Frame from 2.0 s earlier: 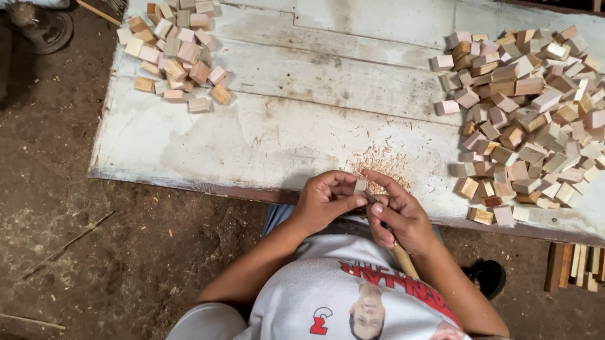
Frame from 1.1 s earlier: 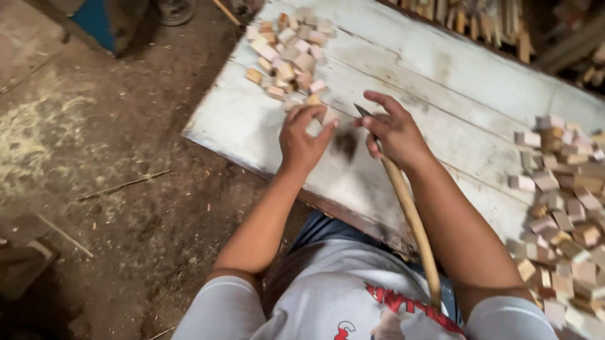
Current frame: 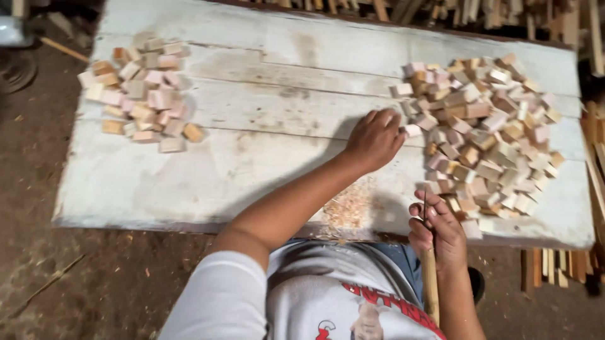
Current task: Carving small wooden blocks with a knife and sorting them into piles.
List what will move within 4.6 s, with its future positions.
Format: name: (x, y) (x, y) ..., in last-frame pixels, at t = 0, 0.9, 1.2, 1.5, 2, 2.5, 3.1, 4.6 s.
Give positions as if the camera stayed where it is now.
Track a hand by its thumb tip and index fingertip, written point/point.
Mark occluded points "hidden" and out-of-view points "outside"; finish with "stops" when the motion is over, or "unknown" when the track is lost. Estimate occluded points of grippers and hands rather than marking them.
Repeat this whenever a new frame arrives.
long wooden-handled carving knife: (428, 260) (396, 262) (391, 262) (391, 262) (408, 263) (384, 266) (385, 265) (381, 269)
small pink wooden block: (411, 130) (376, 200) (371, 204) (362, 210) (361, 219) (350, 209) (350, 209) (342, 214)
left hand: (405, 133)/(402, 118) (366, 210)/(368, 193) (362, 213)/(362, 194) (363, 215)/(359, 199) (360, 226)/(359, 209) (349, 216)/(346, 204) (349, 213)/(346, 204) (344, 218)/(340, 209)
right hand: (429, 212)/(418, 193) (377, 221)/(373, 195) (371, 223)/(369, 196) (372, 221)/(364, 202) (392, 215)/(383, 193) (364, 232)/(356, 207) (364, 231)/(353, 206) (359, 236)/(348, 211)

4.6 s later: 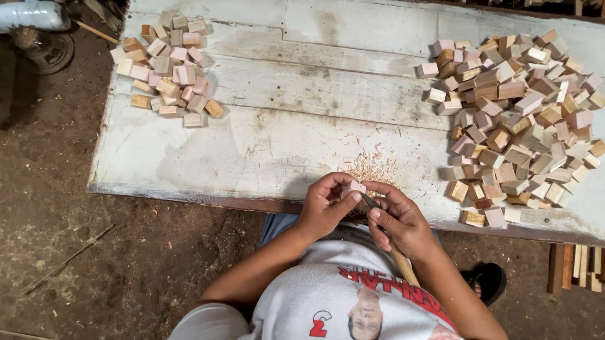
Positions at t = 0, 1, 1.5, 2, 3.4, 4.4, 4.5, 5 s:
small pink wooden block: (356, 188) (358, 188) (356, 185) (355, 188) (354, 186) (355, 190) (354, 190) (360, 206)
left hand: (358, 194)/(355, 185) (353, 186)/(353, 180) (358, 195)/(358, 178) (357, 196)/(356, 181) (356, 195)/(352, 177) (358, 199)/(354, 182) (358, 201)/(354, 184) (360, 218)/(363, 198)
right hand: (372, 212)/(363, 187) (379, 203)/(370, 184) (372, 212)/(365, 178) (368, 207)/(359, 183) (369, 205)/(362, 182) (370, 210)/(362, 187) (370, 209)/(362, 188) (388, 192)/(382, 177)

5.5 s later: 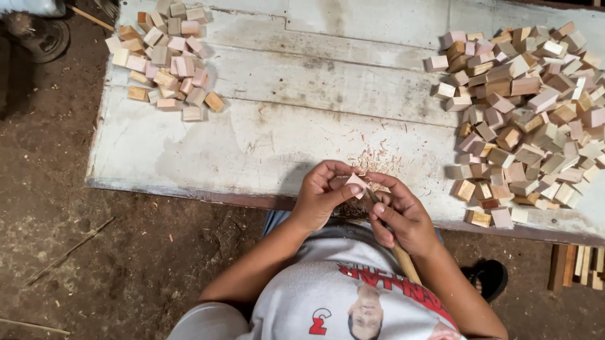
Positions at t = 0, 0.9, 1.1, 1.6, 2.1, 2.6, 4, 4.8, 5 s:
small pink wooden block: (356, 184) (357, 181) (358, 181) (358, 187) (355, 187) (355, 188) (357, 184) (359, 190) (358, 198)
left hand: (360, 190)/(351, 170) (354, 196)/(337, 155) (354, 196)/(332, 155) (358, 199)/(335, 157) (360, 198)/(357, 177) (356, 200)/(356, 181) (357, 193)/(355, 174) (359, 199)/(358, 179) (356, 203)/(364, 185)
right hand: (376, 208)/(368, 176) (370, 206)/(364, 178) (366, 205)/(362, 176) (380, 196)/(370, 179) (377, 209)/(367, 179) (371, 212)/(361, 188) (368, 207)/(358, 178) (376, 201)/(366, 182) (388, 192)/(377, 171)

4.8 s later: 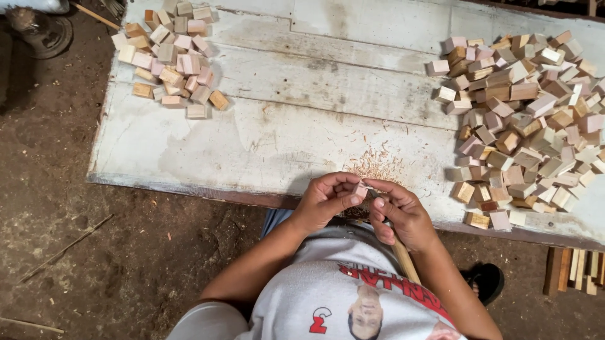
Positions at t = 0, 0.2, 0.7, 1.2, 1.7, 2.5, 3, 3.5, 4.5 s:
long wooden-handled carving knife: (397, 242) (402, 239) (393, 243) (389, 244) (389, 243) (390, 241) (392, 242) (390, 241) (284, 133)
small pink wooden block: (360, 191) (360, 198) (348, 187) (349, 187) (348, 189) (355, 182) (356, 191) (350, 187) (189, 94)
left hand: (360, 199)/(360, 180) (358, 203)/(365, 185) (359, 198)/(354, 177) (356, 199)/(351, 181) (357, 201)/(350, 182) (350, 185)/(354, 172) (353, 197)/(357, 183) (346, 189)/(353, 178) (203, 96)/(162, 77)
right hand: (377, 201)/(367, 182) (389, 193)/(378, 172) (375, 207)/(363, 174) (368, 209)/(356, 184) (367, 206)/(356, 185) (368, 201)/(358, 172) (372, 201)/(363, 181) (369, 199)/(358, 181) (209, 67)/(211, 48)

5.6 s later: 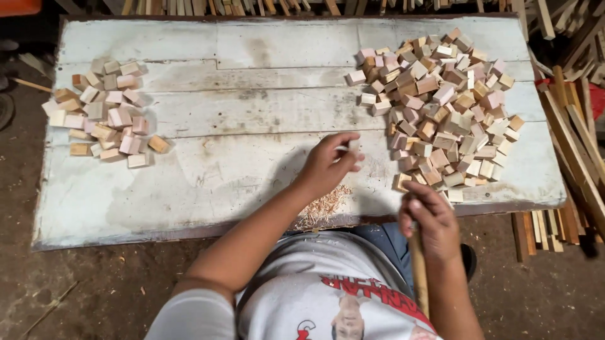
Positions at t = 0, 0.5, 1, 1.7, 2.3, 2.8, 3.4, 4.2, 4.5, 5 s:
long wooden-handled carving knife: (417, 250) (351, 245) (343, 254) (346, 249) (343, 250) (356, 236) (339, 249) (338, 248) (350, 243) (343, 245)
small grey-tan wooden block: (348, 147) (314, 194) (308, 202) (308, 203) (306, 207) (302, 214) (302, 200) (300, 201) (301, 208) (295, 204)
left hand: (354, 156)/(357, 139) (318, 204)/(314, 183) (314, 218)/(304, 197) (314, 220)/(304, 199) (310, 221)/(300, 201) (306, 231)/(300, 205) (306, 210)/(301, 193) (305, 209)/(300, 195) (312, 216)/(306, 202) (301, 211)/(301, 197)
right hand: (415, 207)/(409, 186) (328, 212)/(319, 185) (319, 225)/(309, 198) (322, 221)/(310, 200) (320, 221)/(307, 198) (337, 195)/(327, 182) (316, 220)/(304, 196) (315, 220)/(304, 197) (332, 208)/(320, 193) (320, 213)/(307, 198)

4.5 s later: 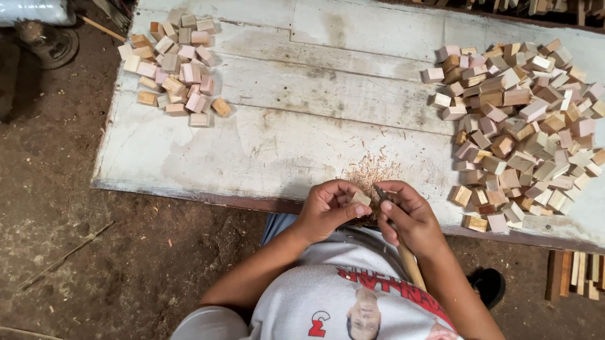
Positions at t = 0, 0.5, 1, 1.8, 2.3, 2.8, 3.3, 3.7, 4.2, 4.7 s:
long wooden-handled carving knife: (401, 244) (393, 244) (396, 242) (390, 244) (396, 244) (392, 243) (388, 246) (388, 246) (398, 244) (391, 244)
small grey-tan wooden block: (360, 199) (354, 194) (354, 185) (357, 189) (361, 192) (352, 185) (350, 190) (351, 192) (352, 193) (356, 190)
left hand: (370, 210)/(365, 194) (359, 202)/(359, 188) (364, 196)/(361, 175) (359, 202)/(356, 182) (363, 203)/(361, 183) (364, 194)/(363, 177) (354, 201)/(351, 185) (354, 204)/(352, 186) (356, 190)/(359, 183) (359, 196)/(357, 180)
right hand: (387, 205)/(378, 188) (374, 207)/(364, 190) (378, 204)/(369, 178) (370, 210)/(362, 184) (376, 203)/(368, 187) (371, 207)/(361, 181) (366, 212)/(356, 188) (366, 212)/(356, 189) (382, 201)/(373, 176) (372, 205)/(364, 180)

